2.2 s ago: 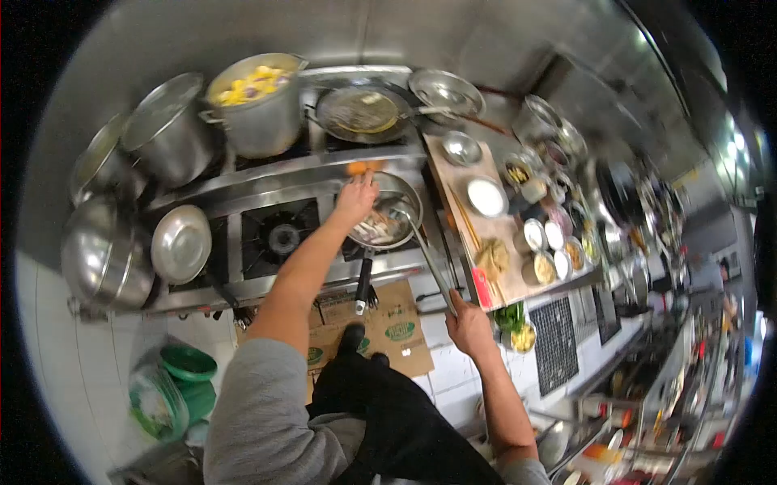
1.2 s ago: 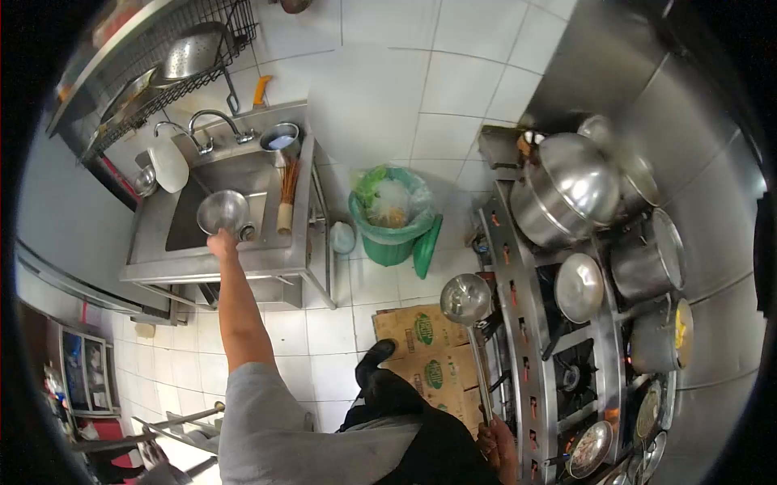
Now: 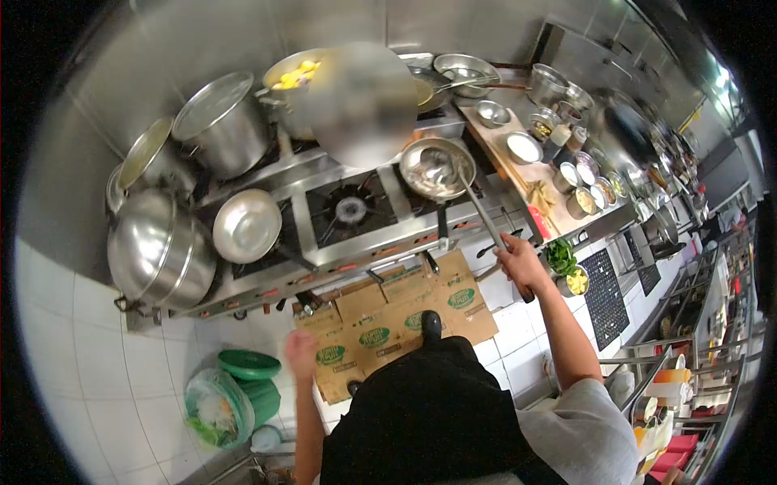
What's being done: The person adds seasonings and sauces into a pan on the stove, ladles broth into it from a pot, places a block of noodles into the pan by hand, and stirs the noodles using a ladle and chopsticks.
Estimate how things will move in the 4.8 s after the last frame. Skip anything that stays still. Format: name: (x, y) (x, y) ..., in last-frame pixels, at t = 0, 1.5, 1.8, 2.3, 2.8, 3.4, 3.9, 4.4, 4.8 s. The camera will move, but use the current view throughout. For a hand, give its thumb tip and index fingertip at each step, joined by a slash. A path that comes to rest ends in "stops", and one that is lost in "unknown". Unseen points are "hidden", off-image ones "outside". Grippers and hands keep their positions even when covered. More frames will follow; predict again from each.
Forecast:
long steel ladle with wooden handle: (481, 212) (500, 146) (549, 182) (563, 187) (564, 188) (570, 182) (570, 184) (571, 186) (578, 182)
small metal seasoning spoon: hidden (584, 179) (586, 173) (588, 172) (584, 177) (610, 172) (599, 209) (599, 210) (617, 186)
left hand: (303, 338)/(302, 332) (502, 170)/(500, 172) (552, 204)/(549, 205) (569, 207)/(565, 209) (570, 206)/(566, 208) (573, 198)/(570, 199) unknown
right hand: (495, 254)/(495, 238) (598, 206)/(602, 210) (593, 180)/(596, 180) (593, 176)/(592, 175) (595, 181)/(589, 183) (620, 183)/(615, 183) (610, 218)/(604, 218) (613, 221)/(605, 220) (625, 194)/(619, 193)

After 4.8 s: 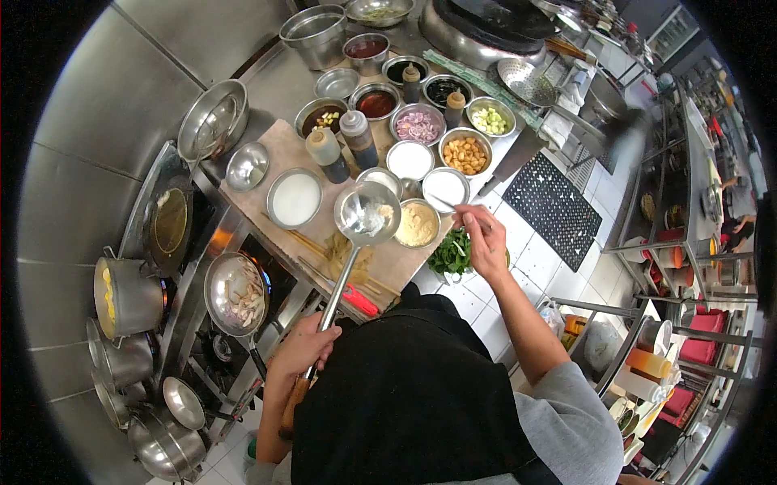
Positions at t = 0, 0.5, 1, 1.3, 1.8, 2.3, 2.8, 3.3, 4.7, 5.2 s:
long steel ladle with wooden handle: (340, 285) (321, 290) (321, 299) (318, 301) (318, 296) (318, 296) (324, 287) (335, 274) (301, 299) (230, 356)
small metal seasoning spoon: (446, 204) (418, 241) (421, 234) (419, 235) (431, 230) (429, 167) (422, 167) (429, 158) (411, 174) hidden
left hand: (340, 329)/(331, 336) (326, 333)/(321, 338) (324, 344)/(319, 350) (323, 344)/(318, 350) (323, 343)/(316, 349) (323, 340)/(317, 345) (330, 333)/(324, 340) (337, 320)/(330, 327) (310, 341)/(307, 350) (247, 370)/(251, 375)
right hand: (470, 211)/(459, 208) (440, 257)/(436, 252) (438, 247)/(435, 240) (439, 253)/(431, 243) (445, 256)/(442, 247) (455, 177)/(449, 177) (449, 168)/(438, 169) (466, 162)/(454, 162) (428, 187)/(427, 179) (354, 147)/(356, 112)

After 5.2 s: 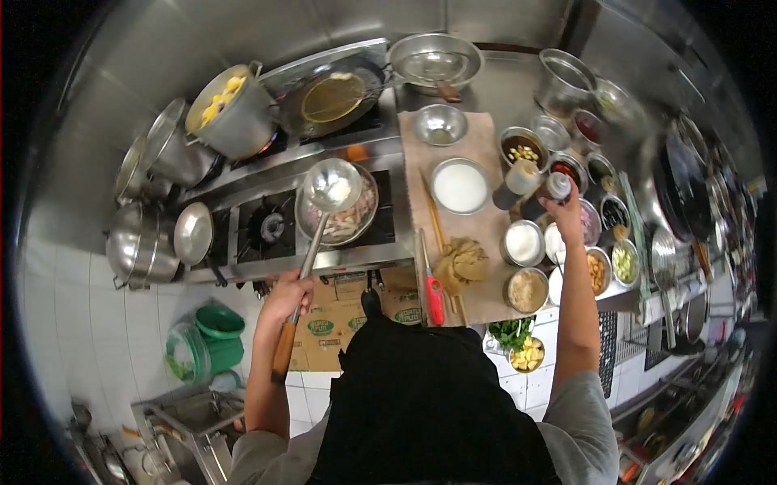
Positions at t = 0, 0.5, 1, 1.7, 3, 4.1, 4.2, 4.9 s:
long steel ladle with wooden handle: (311, 255) (299, 231) (286, 252) (268, 256) (311, 253) (298, 249) (292, 250) (279, 254)
dark sauce squeeze bottle with white cap: (546, 196) (569, 189) (418, 242) (381, 245) (574, 199) (567, 188) stops
dark sauce squeeze bottle with tan cap: (516, 184) (516, 184) (516, 184) (516, 184) (516, 184) (520, 179) (521, 179) (383, 240)
left hand: (316, 279)/(313, 285) (290, 264)/(286, 257) (288, 275)/(285, 281) (271, 279)/(268, 286) (307, 271)/(304, 278) (303, 273)/(301, 279) (299, 274)/(297, 280) (279, 279)/(277, 284)
right hand: (543, 200)/(564, 177) (559, 187)/(578, 175) (389, 241)/(407, 206) (340, 249)/(367, 224) (553, 187)/(587, 180) (507, 175)/(531, 167) (501, 175)/(524, 164) (349, 245)/(375, 221)

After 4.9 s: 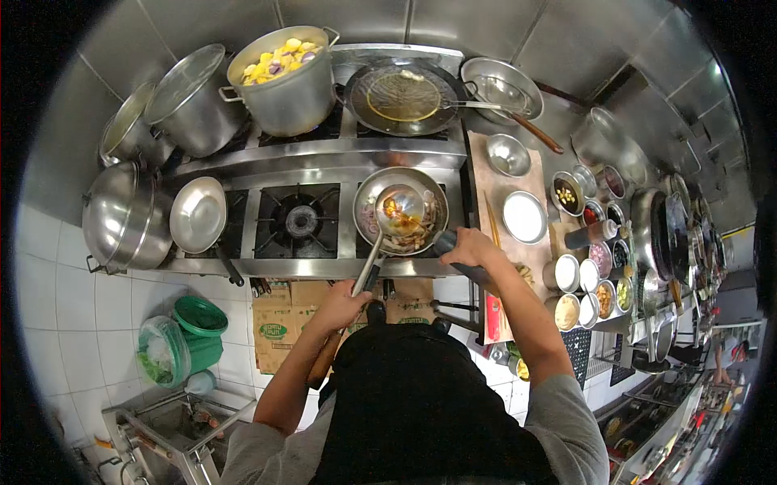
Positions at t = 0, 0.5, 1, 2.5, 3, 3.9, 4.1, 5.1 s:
long steel ladle with wooden handle: (368, 264) (351, 259) (349, 256) (404, 266) (456, 268) (417, 268) (411, 255) (436, 234)
dark sauce squeeze bottle with tan cap: (467, 259) (473, 279) (469, 288) (572, 236) stops
left hand: (368, 294)/(361, 298) (353, 286)/(344, 291) (349, 284)/(341, 288) (418, 277)/(410, 284) (379, 278)/(369, 280) (371, 278)/(363, 296) (365, 276)/(355, 293) (356, 273)/(347, 286)
right hand: (444, 262)/(462, 240) (443, 277)/(468, 257) (441, 284)/(467, 268) (524, 270)/(518, 266) (485, 317)/(482, 295) (418, 308)/(430, 297) (421, 294)/(431, 278) (457, 283)/(459, 255)

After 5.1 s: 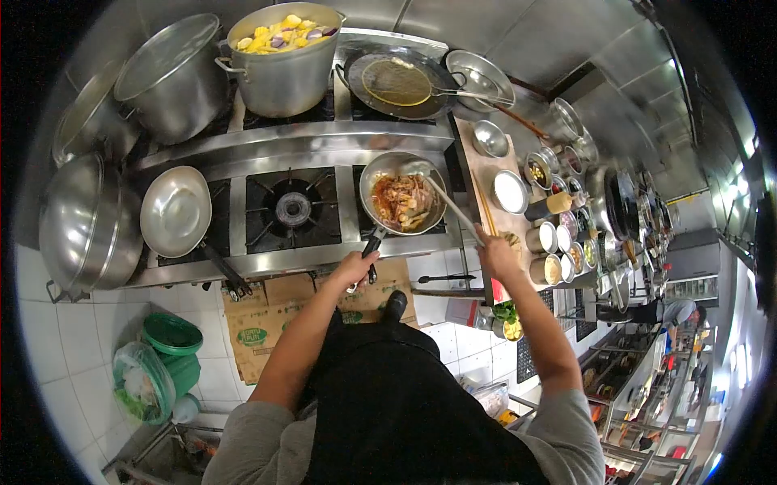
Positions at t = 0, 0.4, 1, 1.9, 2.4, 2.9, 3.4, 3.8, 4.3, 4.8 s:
long steel ladle with wooden handle: (455, 209) (453, 251) (446, 241) (450, 244) (438, 221) (444, 236) (475, 234) (459, 231) (458, 252) (438, 224)
right hand: (479, 250)/(478, 226) (487, 291)/(485, 274) (455, 281)/(459, 271) (476, 291)/(474, 277) (453, 257)/(458, 235) (461, 273)/(465, 257) (512, 263)/(507, 248) (466, 264)/(470, 256) (483, 291)/(479, 278) (457, 261)/(461, 244)

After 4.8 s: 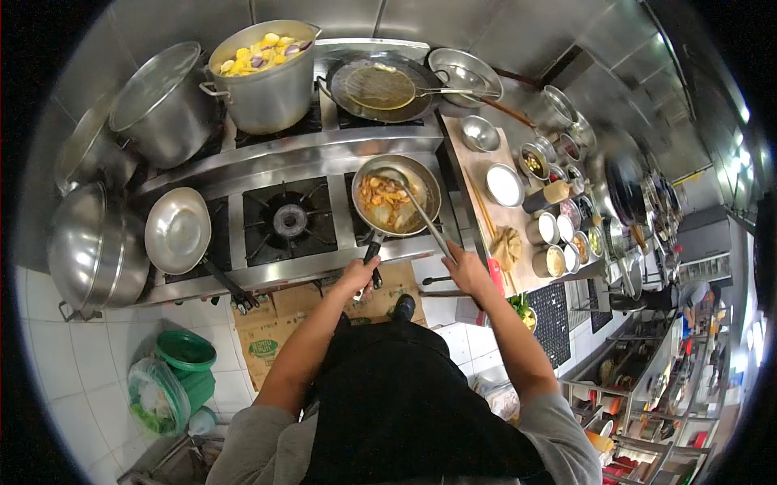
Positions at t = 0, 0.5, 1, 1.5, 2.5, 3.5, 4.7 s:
long steel ladle with wooden handle: (427, 223) (439, 236) (434, 225) (432, 233) (451, 232) (449, 221) (451, 226)
left hand: (379, 257)/(372, 274) (376, 258)/(366, 273) (376, 257)/(371, 276) (377, 257)/(367, 272) (376, 258)/(365, 271) (410, 264)/(408, 280) (401, 261)/(397, 276)
right hand: (449, 259)/(453, 242) (467, 283)/(466, 270) (450, 259)/(453, 243) (465, 268)/(462, 245) (478, 275)/(478, 258) (464, 257)/(465, 242) (491, 253)/(484, 231)

